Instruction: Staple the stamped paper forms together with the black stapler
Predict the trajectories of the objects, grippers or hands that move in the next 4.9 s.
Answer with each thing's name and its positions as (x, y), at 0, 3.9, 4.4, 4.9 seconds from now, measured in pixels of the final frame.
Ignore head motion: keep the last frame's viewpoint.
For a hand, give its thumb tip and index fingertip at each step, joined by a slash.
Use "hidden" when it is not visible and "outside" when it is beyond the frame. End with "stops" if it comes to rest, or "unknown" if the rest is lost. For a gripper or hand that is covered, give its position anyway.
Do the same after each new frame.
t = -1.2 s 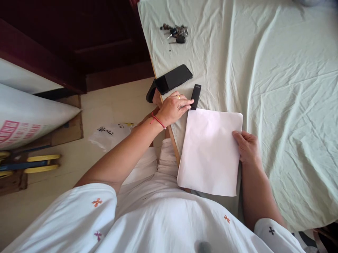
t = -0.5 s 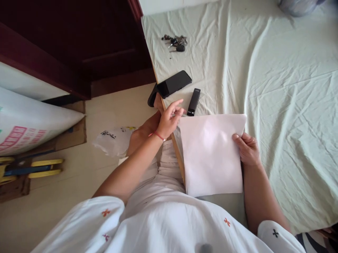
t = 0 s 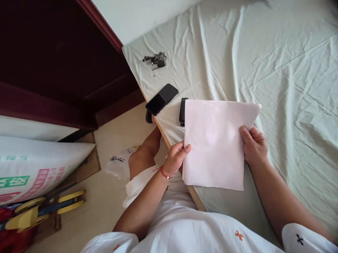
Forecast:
stack of white paper forms: (217, 144) (205, 136) stops
left hand: (191, 145)/(194, 148) (182, 139)/(186, 134) (185, 140)/(186, 135) (188, 141)/(187, 137)

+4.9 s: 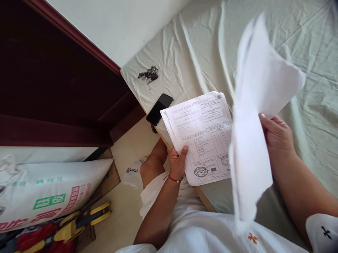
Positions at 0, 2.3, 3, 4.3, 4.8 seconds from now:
stack of white paper forms: (203, 138) (208, 142) (219, 139) (211, 144) (221, 147)
left hand: (187, 146)/(187, 141) (186, 147)/(187, 141) (187, 148)/(186, 142) (184, 145)/(184, 140) (192, 145)/(194, 145)

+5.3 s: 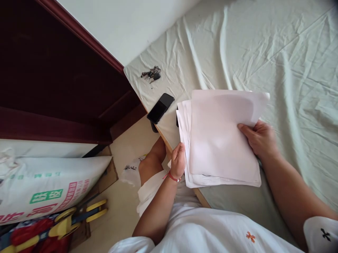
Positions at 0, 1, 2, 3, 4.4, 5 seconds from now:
left hand: (182, 143)/(185, 155) (187, 143)/(190, 151) (184, 142)/(188, 144) (182, 144)/(187, 147) (182, 144)/(184, 154) (184, 144)/(185, 154)

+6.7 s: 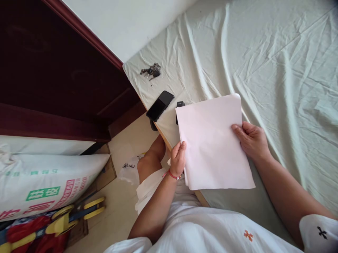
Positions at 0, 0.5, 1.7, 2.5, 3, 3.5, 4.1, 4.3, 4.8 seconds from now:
stack of white paper forms: (214, 143) (214, 143) (204, 138) (210, 153) (214, 163) (209, 167) (218, 146) (215, 147) (215, 148)
left hand: (185, 141)/(186, 152) (188, 143)/(188, 152) (175, 146)/(182, 141) unknown
right hand: (232, 126)/(233, 134) (231, 126)/(236, 136) (224, 144)/(220, 140) unknown

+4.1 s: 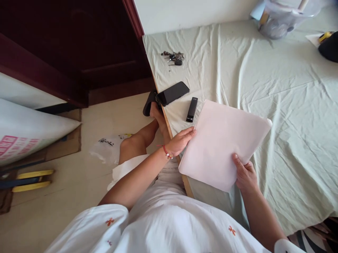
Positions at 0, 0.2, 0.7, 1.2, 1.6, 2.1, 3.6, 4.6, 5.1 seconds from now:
stack of white paper forms: (221, 145) (218, 146) (218, 146) (216, 150) (213, 151) (211, 152) (209, 158) (210, 156) (211, 156)
left hand: (200, 131)/(203, 129) (197, 133)/(199, 133) (192, 141)/(186, 149) (186, 154)/(182, 162) (193, 132)/(189, 137) (189, 133)/(186, 142) (186, 121)/(185, 122) (194, 112)/(188, 119) (194, 114)/(186, 119)
right hand: (233, 154)/(229, 154) (230, 155)/(226, 155) (232, 153)/(227, 154) (232, 152)/(228, 156) (230, 154)/(225, 157) (232, 149)/(227, 148) (226, 142)/(226, 146) (228, 141)/(229, 146) (229, 142)/(229, 146)

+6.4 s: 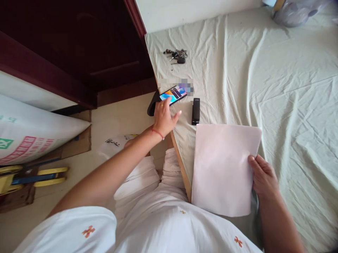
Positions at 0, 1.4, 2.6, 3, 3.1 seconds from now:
stack of white paper forms: (224, 168) (217, 175) (224, 174) (221, 173) (220, 172)
left hand: (182, 112)/(175, 98) (191, 176)/(190, 170) (191, 176)/(189, 168) (195, 178)/(190, 171) (195, 178)/(190, 169)

